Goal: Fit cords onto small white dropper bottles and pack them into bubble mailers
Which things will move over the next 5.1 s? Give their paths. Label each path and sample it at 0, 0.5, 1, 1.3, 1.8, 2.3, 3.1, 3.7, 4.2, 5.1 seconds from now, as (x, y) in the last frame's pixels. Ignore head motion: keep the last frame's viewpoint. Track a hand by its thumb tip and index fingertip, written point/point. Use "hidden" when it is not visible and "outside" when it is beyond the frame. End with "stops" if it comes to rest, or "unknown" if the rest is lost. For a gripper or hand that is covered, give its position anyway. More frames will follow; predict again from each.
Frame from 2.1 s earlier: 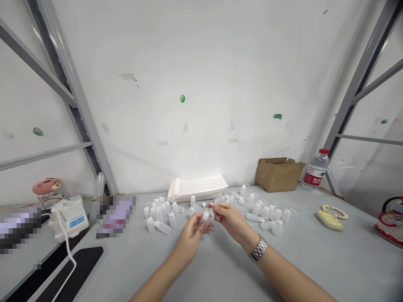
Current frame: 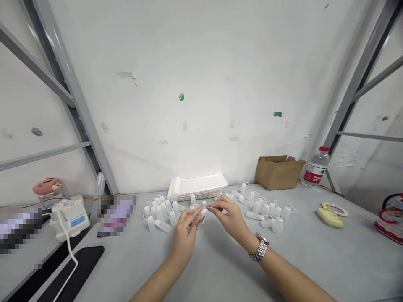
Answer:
right hand: (210, 207)/(206, 208) (210, 206)/(206, 208) (210, 207)/(206, 209) (209, 208)/(205, 209) (210, 207)/(207, 209) (211, 207)/(207, 210) (211, 208)/(207, 210) (210, 210)/(206, 213) (212, 203)/(209, 205) (217, 198)/(215, 200)

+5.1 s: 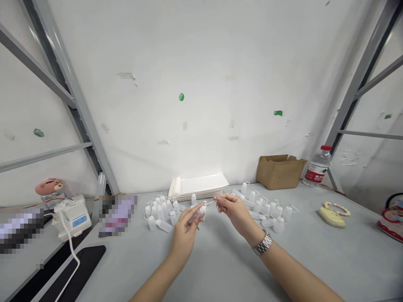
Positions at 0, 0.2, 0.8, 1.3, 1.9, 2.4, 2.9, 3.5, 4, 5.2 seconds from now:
small white dropper bottle: (201, 212) (201, 212) (205, 214) (207, 214) (205, 215) (205, 216) (204, 214) (203, 214) (204, 215) (214, 199)
thin white cord with cap: (210, 201) (210, 202) (212, 206) (212, 208) (212, 209) (211, 211) (211, 210) (210, 209) (210, 211) (214, 193)
left hand: (201, 214)/(203, 204) (201, 214)/(203, 204) (206, 218)/(208, 207) (206, 219)/(208, 207) (205, 218)/(208, 211) (205, 218)/(209, 216) (204, 216)/(207, 214) (203, 215)/(207, 213) (204, 217)/(208, 214) (198, 219)/(201, 212)
right hand: (218, 198)/(216, 200) (218, 198)/(217, 199) (216, 202)/(216, 201) (215, 203)/(215, 203) (216, 203)/(216, 207) (214, 203)/(215, 211) (211, 204)/(211, 209) (212, 203)/(213, 210) (212, 203)/(213, 212) (213, 191)/(212, 193)

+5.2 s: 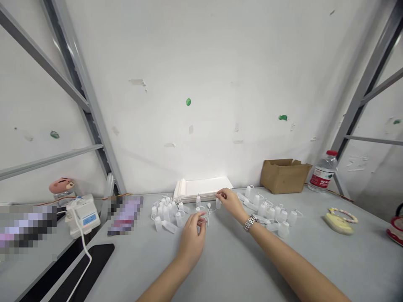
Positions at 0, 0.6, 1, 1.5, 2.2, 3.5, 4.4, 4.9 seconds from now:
small white dropper bottle: hidden hidden (229, 196) (211, 216) (201, 216) (209, 221) (208, 221) (199, 213)
thin white cord with cap: hidden hidden hidden hidden (206, 217) (215, 215) hidden hidden
left hand: (204, 221)/(206, 214) (211, 230)/(214, 224) (213, 236)/(213, 231) (209, 226)/(208, 210) (205, 216)/(205, 217) (215, 222)/(215, 224) (212, 223)/(211, 218) (203, 213)/(200, 207)
right hand: (217, 194)/(217, 196) (226, 203)/(224, 200) (231, 199)/(233, 198) (214, 217)/(216, 216) (216, 222)/(214, 223) (216, 210)/(211, 211) (211, 214)/(209, 219) (219, 213)/(211, 210)

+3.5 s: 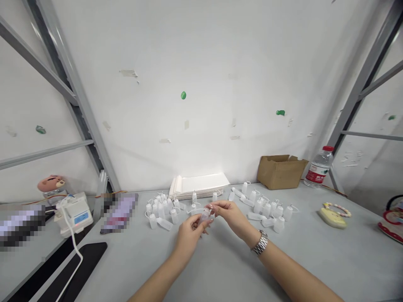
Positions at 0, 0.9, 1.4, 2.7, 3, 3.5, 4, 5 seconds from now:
small white dropper bottle: (205, 217) (203, 218) (194, 209) (197, 211) (198, 212) (198, 212) (199, 213) (205, 218)
thin white cord with cap: (206, 208) (206, 208) (206, 208) (217, 213) (217, 209) (219, 215) (222, 213) hidden
left hand: (211, 219)/(211, 220) (208, 220)/(206, 214) (198, 210)/(195, 203) (201, 212)/(199, 206) (202, 213)/(199, 206) (203, 213)/(200, 207) (204, 214)/(202, 208) (210, 220)/(209, 215)
right hand: (211, 206)/(207, 207) (206, 210)/(204, 216) (215, 210)/(207, 206) (221, 212)/(217, 216) (220, 204)/(214, 203) (222, 212)/(216, 208) (231, 207)/(225, 211) (211, 209)/(209, 209)

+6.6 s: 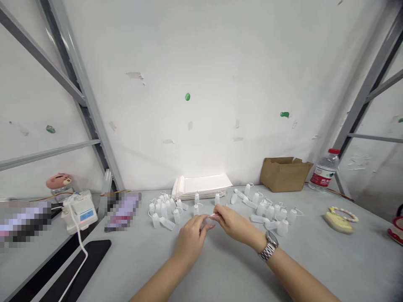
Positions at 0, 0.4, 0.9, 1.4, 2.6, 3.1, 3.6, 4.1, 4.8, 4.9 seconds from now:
small white dropper bottle: (208, 221) (208, 222) (206, 222) (199, 212) (204, 215) (204, 215) (207, 216) stops
thin white cord with cap: hidden (222, 234) (218, 235) (207, 211) (211, 206) (214, 206) (217, 213) stops
left hand: (208, 223)/(212, 218) (212, 224)/(213, 222) (210, 225)/(209, 220) (205, 212)/(204, 211) (210, 217)/(209, 216) (208, 217)/(206, 209) (210, 221)/(211, 210) stops
right hand: (214, 214)/(217, 220) (213, 209)/(220, 224) (210, 212)/(214, 221) (212, 219)/(205, 205) (220, 201)/(215, 204) (223, 198)/(218, 204) (220, 200)/(221, 211) (219, 201)/(221, 211) (219, 202)/(217, 210) (218, 201)/(217, 210)

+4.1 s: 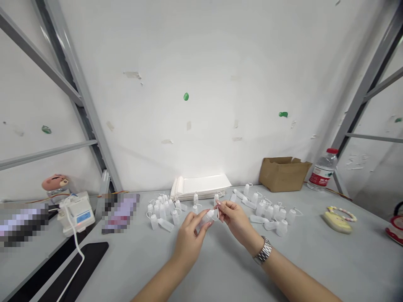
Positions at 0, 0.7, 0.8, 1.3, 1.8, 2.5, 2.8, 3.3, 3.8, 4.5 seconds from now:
small white dropper bottle: (207, 217) (207, 218) (207, 218) (207, 219) (206, 220) (212, 213) (213, 209) stops
small white dropper bottle: (250, 204) (250, 204) (250, 204) (250, 204) (250, 204) (250, 204) (250, 204) hidden hidden (208, 217)
thin white cord with cap: (216, 215) (215, 216) (215, 216) (216, 218) (217, 217) (221, 206) (219, 206) hidden hidden hidden
left hand: (209, 221)/(210, 211) (209, 222)/(211, 210) (209, 222)/(211, 211) (209, 224)/(211, 215) (210, 223)/(211, 214) (211, 226)/(207, 211) (207, 227)/(209, 223) (208, 229)/(212, 228) (208, 229)/(212, 228) (216, 224)/(214, 213)
right hand: (219, 201)/(220, 212) (218, 203)/(216, 211) (218, 202)/(216, 211) (215, 205)/(219, 215) (219, 199)/(216, 208) (221, 198)/(225, 206) (218, 201)/(221, 209) (237, 198)/(236, 198) (245, 205)/(242, 208) (211, 220)/(208, 216)

